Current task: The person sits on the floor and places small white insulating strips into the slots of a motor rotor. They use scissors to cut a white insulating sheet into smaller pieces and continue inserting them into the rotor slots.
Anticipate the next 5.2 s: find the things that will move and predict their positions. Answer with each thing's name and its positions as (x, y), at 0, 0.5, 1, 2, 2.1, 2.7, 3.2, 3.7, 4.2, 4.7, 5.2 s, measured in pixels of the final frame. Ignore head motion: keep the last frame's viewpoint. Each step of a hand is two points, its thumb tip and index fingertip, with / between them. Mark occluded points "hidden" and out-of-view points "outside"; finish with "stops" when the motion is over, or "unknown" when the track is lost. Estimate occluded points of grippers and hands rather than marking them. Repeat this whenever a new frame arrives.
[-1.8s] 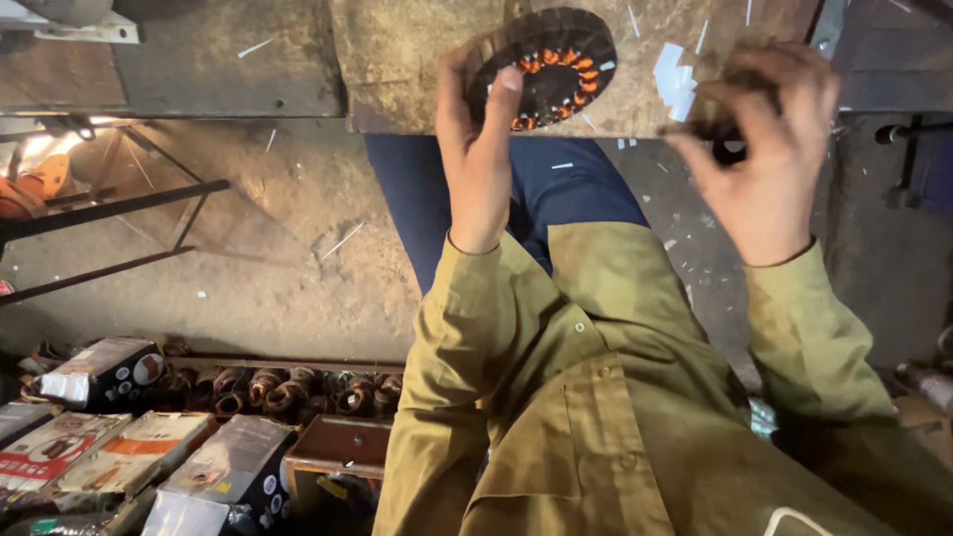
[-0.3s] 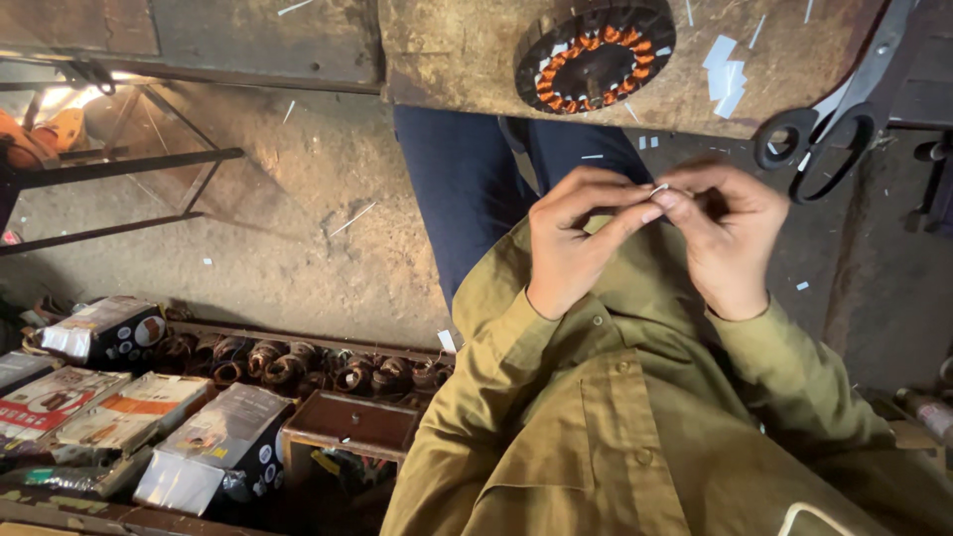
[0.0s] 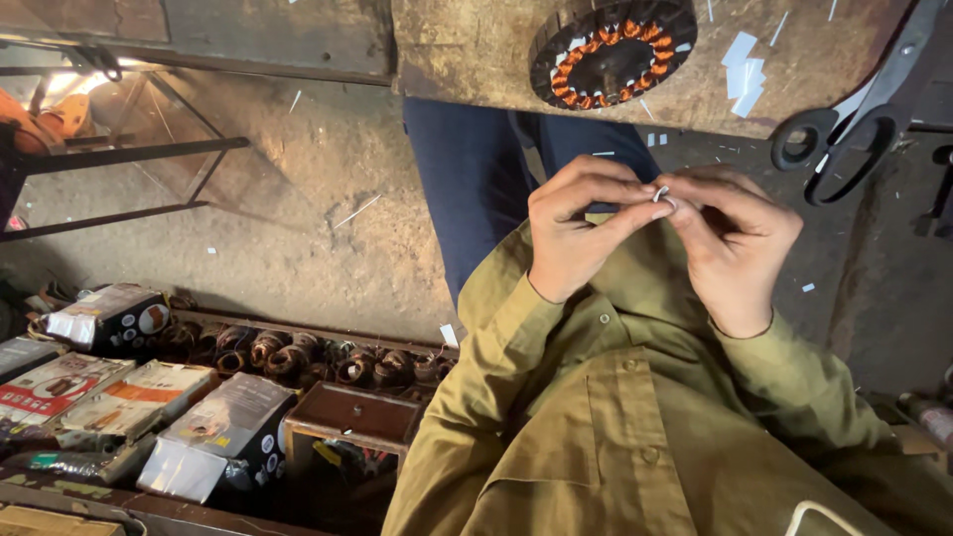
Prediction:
motor rotor with copper windings: (612, 52) (612, 52) (649, 83) (657, 97) (655, 95) (664, 91) (666, 95) (650, 146) (635, 121) (622, 110) (599, 55)
small white insulating strip: (661, 194) (699, 159) (678, 99) (672, 117) (673, 115) (683, 109) (682, 111) hidden hidden hidden hidden
left hand: (663, 207)/(642, 192) (669, 184)/(629, 148) (623, 112)/(625, 74) (657, 130)/(642, 79) (660, 131)/(645, 78) (665, 128)/(653, 75) (669, 130)/(657, 76) (666, 222)/(660, 142) (634, 167)/(621, 108) (618, 141)/(596, 97) (554, 85)/(509, 44)
right hand: (673, 194)/(672, 184) (704, 151)/(704, 147) (681, 99)/(694, 98) (686, 114)/(686, 118) (689, 115)/(688, 118) (707, 123)/(715, 101) (679, 119)/(711, 98) (668, 197)/(713, 169) (679, 160)/(721, 90) (640, 137)/(695, 85) (730, 165)/(769, 117)

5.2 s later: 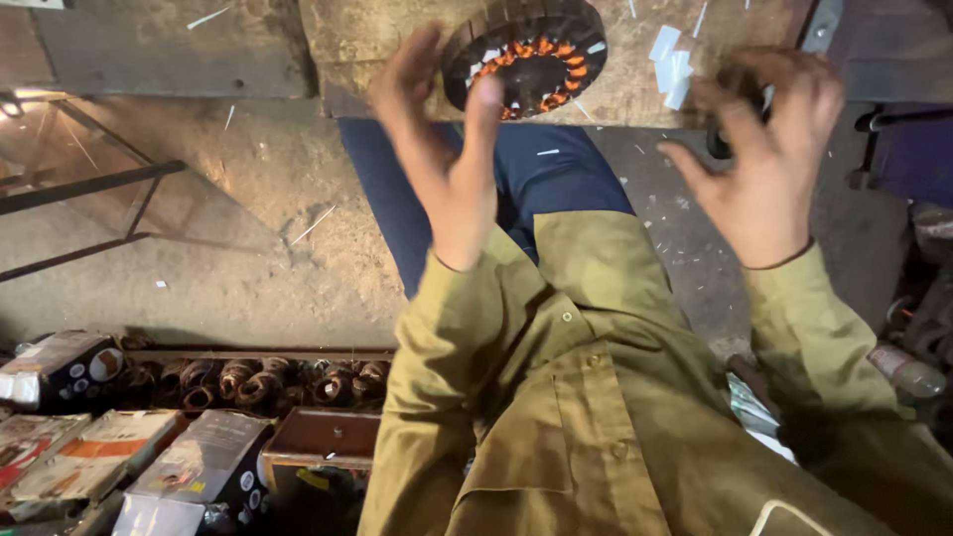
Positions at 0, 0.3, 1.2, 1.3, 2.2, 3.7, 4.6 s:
motor rotor with copper windings: (526, 60) (526, 60) (526, 60) (526, 60) (526, 60) (580, 89) (581, 140)
small white insulating strip: hidden (668, 136) (638, 182) (639, 174) (666, 82) (603, 96) hidden
left hand: (489, 89)/(438, 50) (607, 179)/(594, 165) (621, 192)/(619, 174) (621, 200)/(619, 176) (530, 82)/(478, 52) (594, 116)/(574, 81) (603, 199)/(578, 140)
right hand: (673, 149)/(704, 100) (675, 130)/(686, 129) (638, 182)/(645, 182) (640, 176)/(648, 173) (679, 83)/(673, 76) (616, 109)/(616, 103) (611, 174)/(644, 140)

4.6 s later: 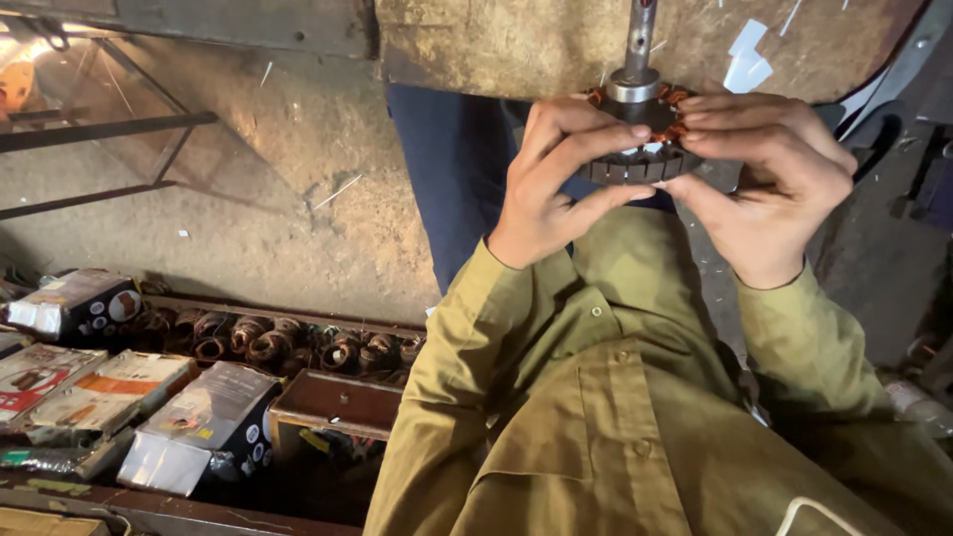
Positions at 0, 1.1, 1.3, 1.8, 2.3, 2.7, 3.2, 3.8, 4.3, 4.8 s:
motor rotor with copper windings: (637, 134) (633, 59) (613, 37) (640, 23) (640, 23) (640, 23) (640, 23) (653, 14) (645, 84) (640, 93)
small white insulating strip: hidden hidden hidden (661, 162) (643, 171) (662, 196) (652, 180) outside (680, 106) (659, 121)
left hand: (648, 198)/(633, 133) (608, 91)/(626, 75) (590, 54)/(596, 31) (649, 176)/(647, 150) (634, 179)/(637, 164) (654, 203)/(661, 183) (650, 192)/(634, 179) outside (626, 118)/(625, 54) (637, 130)/(629, 73)
right hand: (660, 172)/(700, 141) (688, 86)/(707, 61) (730, 101)/(779, 65) (672, 167)/(681, 151) (640, 181)/(656, 164) (665, 172)/(677, 181) (660, 182)/(662, 164) outside (688, 106)/(711, 108) (677, 127)/(685, 125)

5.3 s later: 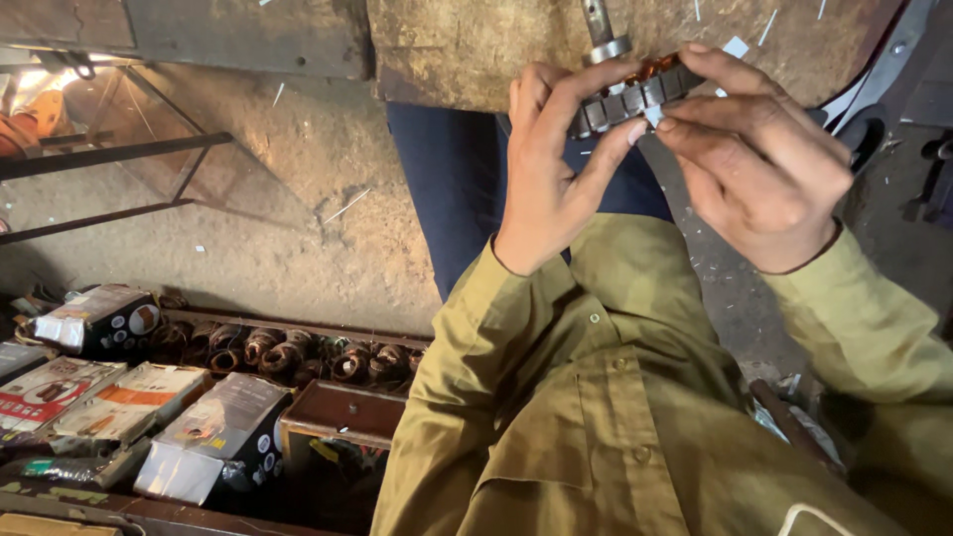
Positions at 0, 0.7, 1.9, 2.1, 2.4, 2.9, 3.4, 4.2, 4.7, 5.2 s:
motor rotor with copper windings: (633, 97) (637, 82) (618, 124) (623, 114) (630, 102) (665, 76) (676, 86) (581, 33) stops
left hand: (645, 132)/(622, 79) (649, 112)/(632, 61) (633, 187)/(605, 86) (617, 173)/(595, 99) (612, 140)/(596, 88) (631, 146)/(603, 84) (654, 123)/(639, 81) outside (607, 176)/(608, 161) (598, 187)/(599, 179)
right hand: (671, 119)/(672, 120) (681, 104)/(684, 92) (625, 163)/(669, 98) (633, 145)/(677, 76) (640, 132)/(691, 68) (695, 111)/(733, 55) (702, 105)/(751, 55) (667, 149)/(744, 72) (634, 183)/(643, 172) (617, 196)/(619, 181)

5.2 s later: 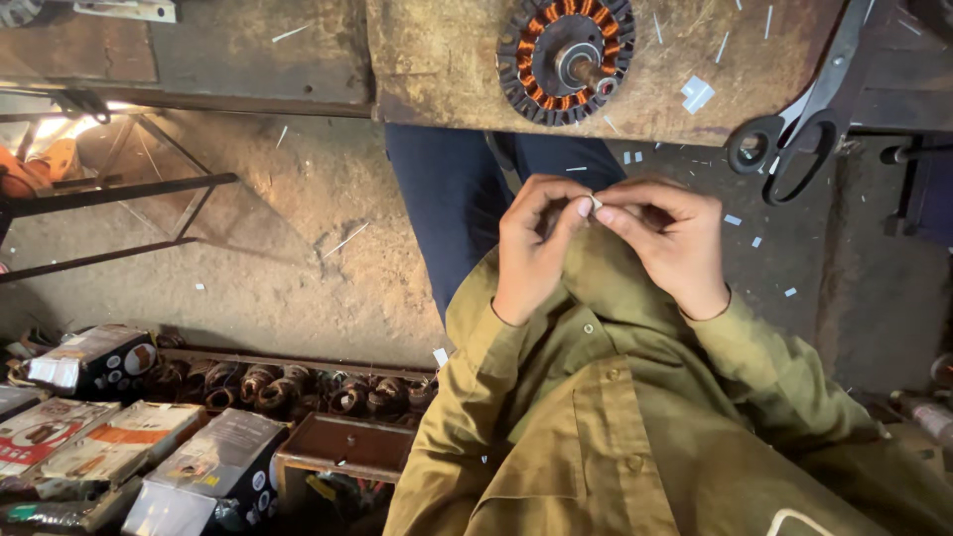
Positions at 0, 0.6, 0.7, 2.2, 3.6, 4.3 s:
motor rotor with copper windings: (566, 55) (566, 55) (566, 55) (566, 55) (603, 119) (602, 125)
small white insulating strip: (594, 203) (607, 204) (610, 207) (624, 199) (640, 139) (629, 152)
left hand: (586, 203)/(586, 196) (598, 215)/(592, 202) (602, 218)/(600, 202) (626, 209)/(612, 205) (604, 158)/(596, 112) (613, 163)/(594, 114)
right hand: (604, 213)/(606, 198) (611, 212)/(618, 205) (611, 209)/(620, 209) (635, 203)/(634, 193) (640, 155)/(645, 152) (634, 170)/(640, 163)

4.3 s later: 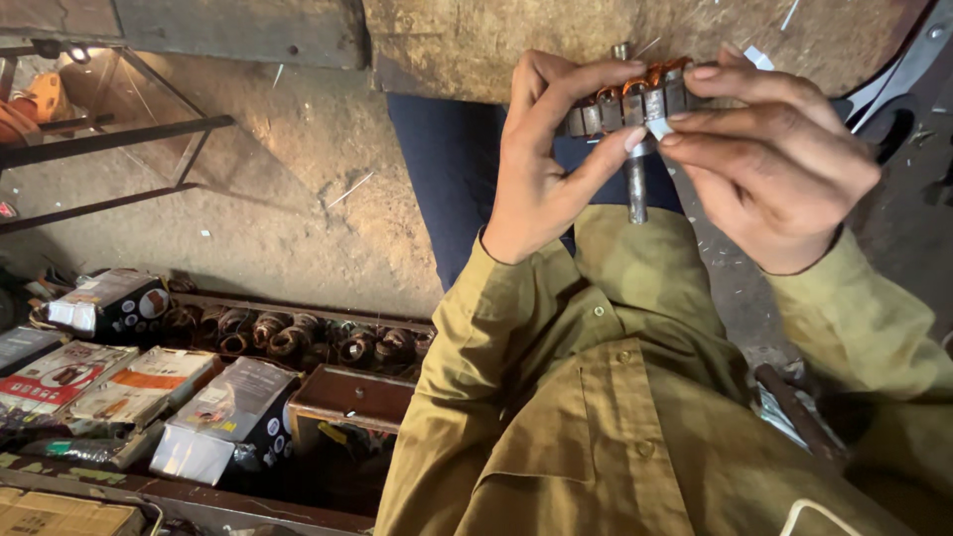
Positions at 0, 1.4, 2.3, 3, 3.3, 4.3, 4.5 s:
motor rotor with copper windings: (633, 101) (641, 93) (633, 142) (625, 40) (603, 12) stops
small white insulating strip: hidden hidden hidden hidden (735, 73) (671, 179) (676, 175)
left hand: (640, 140)/(623, 82) (654, 127)/(640, 75) (642, 192)/(618, 115) (614, 54)/outside (585, 8)/outside (651, 195)/(649, 181) (657, 197)/(655, 180)
right hand: (664, 149)/(672, 142) (676, 114)/(683, 110) (644, 162)/(678, 116) (777, 51)/outside (720, 155)/(756, 94) (671, 184)/(677, 183) (679, 184)/(684, 178)

